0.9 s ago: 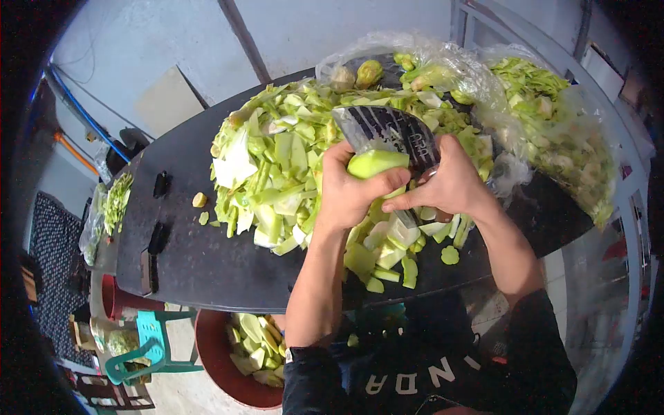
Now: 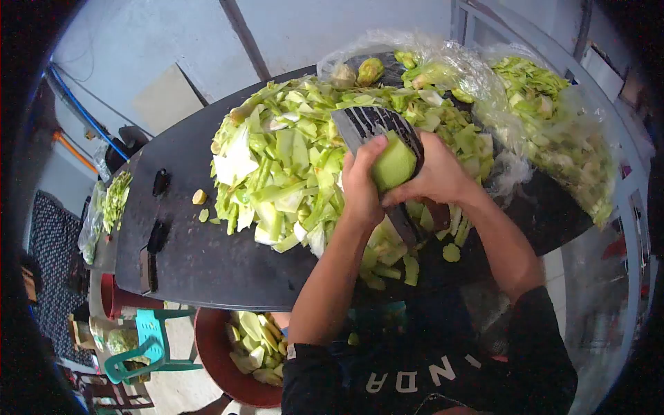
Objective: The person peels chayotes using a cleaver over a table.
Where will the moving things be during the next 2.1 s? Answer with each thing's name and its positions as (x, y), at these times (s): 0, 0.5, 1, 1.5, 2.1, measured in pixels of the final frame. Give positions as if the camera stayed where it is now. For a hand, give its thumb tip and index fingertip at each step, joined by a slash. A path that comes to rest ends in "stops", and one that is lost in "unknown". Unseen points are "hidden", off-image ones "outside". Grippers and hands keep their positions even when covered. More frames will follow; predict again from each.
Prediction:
cleaver with wooden handle: (382, 150) (378, 160) (419, 130) (436, 100) (387, 162)
rounded green chayote half: (393, 163) (387, 156) (413, 93) (401, 107) (401, 107)
left hand: (376, 139)/(382, 137) (368, 133)/(398, 142) (322, 128)/(313, 117) (323, 126)/(312, 121) (297, 137)/(318, 117)
right hand: (386, 203)/(383, 142) (377, 191)/(386, 149) (405, 118)/(414, 102) (425, 98)/(438, 86) (396, 165)/(400, 156)

